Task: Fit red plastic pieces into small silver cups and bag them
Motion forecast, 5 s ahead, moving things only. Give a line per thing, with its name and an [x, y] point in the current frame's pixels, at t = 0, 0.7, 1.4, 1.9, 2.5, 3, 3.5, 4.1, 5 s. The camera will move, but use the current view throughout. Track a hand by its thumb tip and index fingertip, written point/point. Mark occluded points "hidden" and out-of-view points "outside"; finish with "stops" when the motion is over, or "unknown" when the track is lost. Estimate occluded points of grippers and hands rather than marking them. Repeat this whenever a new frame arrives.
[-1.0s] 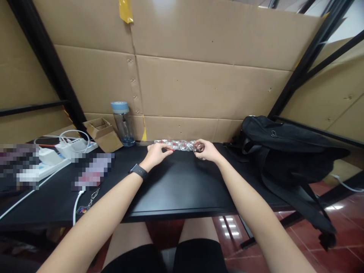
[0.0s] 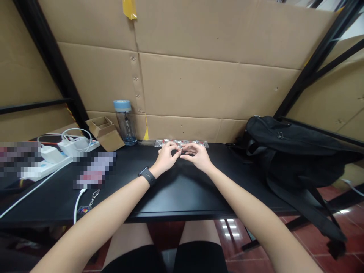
small silver cup: [187, 151] [181, 156] [185, 166] stops
small silver cup: hidden hidden [204, 157] [206, 156] [199, 149] [187, 150] [188, 151] [185, 155] [199, 160]
red plastic piece: [181, 152] [184, 154] [186, 163] stops
red plastic piece: hidden hidden hidden hidden [172, 152] [180, 151] [181, 151] [185, 154] [201, 158]
left hand: [180, 151]/[181, 152] [185, 158]/[186, 150] [162, 160]/[160, 159] [165, 155]/[164, 157] [175, 153]/[174, 154] [180, 150]/[180, 150] [179, 150]/[180, 150] [182, 152]/[184, 150] [156, 153]/[153, 155]
right hand: [181, 157]/[185, 151] [185, 154]/[186, 155] [203, 161]/[200, 153] [205, 162]/[201, 155] [195, 156]/[193, 148] [181, 156]/[182, 147] [181, 156]/[184, 150] [184, 154]/[184, 157] [202, 158]/[200, 156]

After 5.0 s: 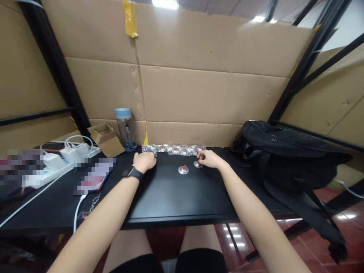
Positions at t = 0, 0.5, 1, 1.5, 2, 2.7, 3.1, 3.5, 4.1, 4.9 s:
small silver cup: [183, 171] [185, 171] [181, 160] [176, 155] [184, 156] [194, 160] [194, 164] [189, 166] [182, 166] hidden
small silver cup: [197, 164] [199, 164] [191, 158] [185, 154] [186, 155] [195, 158] [195, 162] [190, 165] hidden hidden
small clear plastic bag: [149, 154] [152, 159] [152, 159] [152, 159] [152, 159] [180, 162] [181, 163] [181, 163] [182, 165] [182, 158]
left hand: [155, 158]/[153, 160] [184, 168]/[187, 169] [178, 159]/[179, 161] [177, 153]/[177, 155] [178, 155]/[178, 156] [179, 175]/[187, 172] [182, 176]/[189, 174] [182, 178]/[190, 176] [175, 175]/[184, 176] [177, 161]/[175, 162]
right hand: [200, 162]/[198, 160] [203, 164]/[201, 164] [192, 159]/[192, 160] [182, 153]/[183, 154] [179, 160]/[179, 151] [193, 167]/[190, 158] [192, 172]/[192, 166] [190, 170]/[189, 166] [183, 163]/[186, 158] [188, 160]/[188, 162]

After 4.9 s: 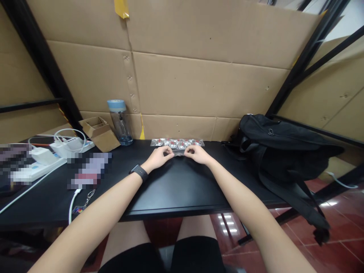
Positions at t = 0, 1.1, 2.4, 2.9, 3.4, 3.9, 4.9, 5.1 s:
small clear plastic bag: [179, 152] [175, 156] [204, 146] stops
left hand: [174, 155]/[172, 156] [173, 160]/[173, 156] [172, 160]/[173, 160] [172, 160]/[170, 153] [171, 160]/[170, 153] [169, 161]/[168, 154] [173, 152]/[175, 145] [171, 153]/[174, 147]
right hand: [185, 155]/[185, 156] [180, 156]/[177, 154] [204, 148]/[206, 145] [190, 156]/[191, 149] [182, 160]/[184, 152] [185, 162]/[184, 155] stops

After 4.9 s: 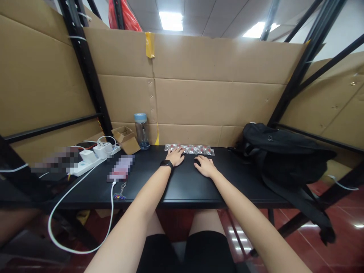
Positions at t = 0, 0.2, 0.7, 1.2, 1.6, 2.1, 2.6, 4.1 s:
small clear plastic bag: [182, 149] [182, 149] [177, 152] [177, 159] [176, 161] [182, 149] [182, 148] [156, 147]
left hand: [184, 156]/[186, 150] [182, 157]/[185, 151] [178, 158]/[177, 155] [178, 153]/[178, 155] [178, 150]/[178, 150] [178, 153]/[175, 145] [179, 156]/[177, 151] [178, 159]/[180, 160]
right hand: [195, 164]/[194, 160] [195, 164]/[194, 160] [195, 164]/[194, 160] [193, 163]/[192, 160] [182, 160]/[181, 157] [187, 146]/[186, 148] [185, 154]/[188, 148] [190, 154]/[190, 154]

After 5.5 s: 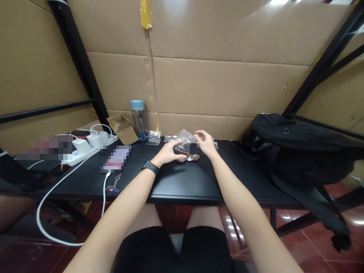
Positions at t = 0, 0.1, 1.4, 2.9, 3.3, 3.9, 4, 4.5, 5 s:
small clear plastic bag: [186, 139] [176, 133] [157, 137] stops
small clear plastic bag: hidden hidden [194, 145] [198, 149] [205, 150] [193, 144] [192, 147] [165, 133] [157, 136]
left hand: [185, 155]/[184, 142] [178, 145]/[175, 137] [176, 142]/[177, 143] [176, 147]/[177, 149] [176, 147]/[177, 149] [186, 151]/[188, 141] [190, 157]/[191, 141] [165, 138]/[167, 138] [160, 143]/[161, 139]
right hand: [195, 136]/[195, 135] [198, 138]/[197, 135] [197, 141]/[195, 143] [201, 145]/[200, 146] [205, 137]/[203, 138] [200, 134]/[199, 134] [198, 136]/[197, 136] [205, 140]/[202, 138] [211, 148]/[210, 143]

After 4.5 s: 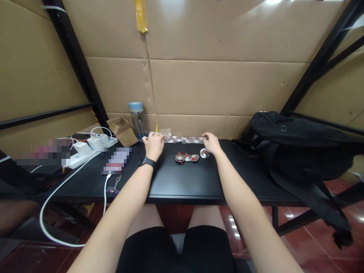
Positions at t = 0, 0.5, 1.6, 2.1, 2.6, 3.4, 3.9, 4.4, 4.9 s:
small clear plastic bag: hidden [211, 142] [193, 147] [194, 139] [190, 141] [156, 137] stops
small clear plastic bag: [164, 134] [156, 137] stops
small clear plastic bag: hidden hidden hidden hidden hidden [206, 140] [212, 141] [217, 147] [200, 139]
silver cups with red piece: hidden hidden hidden hidden hidden hidden [211, 141] [216, 146] [215, 159]
left hand: [164, 139]/[167, 139] [160, 144]/[161, 140] [176, 143]/[178, 143] [179, 146]/[181, 143] [186, 150]/[190, 147] [160, 142]/[159, 143] [165, 138]/[165, 136] [178, 144]/[180, 146] [185, 153]/[190, 143]
right hand: [204, 140]/[201, 138] [211, 147]/[209, 143] [196, 138]/[194, 137] [201, 132]/[201, 131] [194, 135]/[196, 135] [209, 144]/[206, 139] [213, 139]/[212, 139] [216, 142]/[216, 139] [205, 131]/[205, 127]

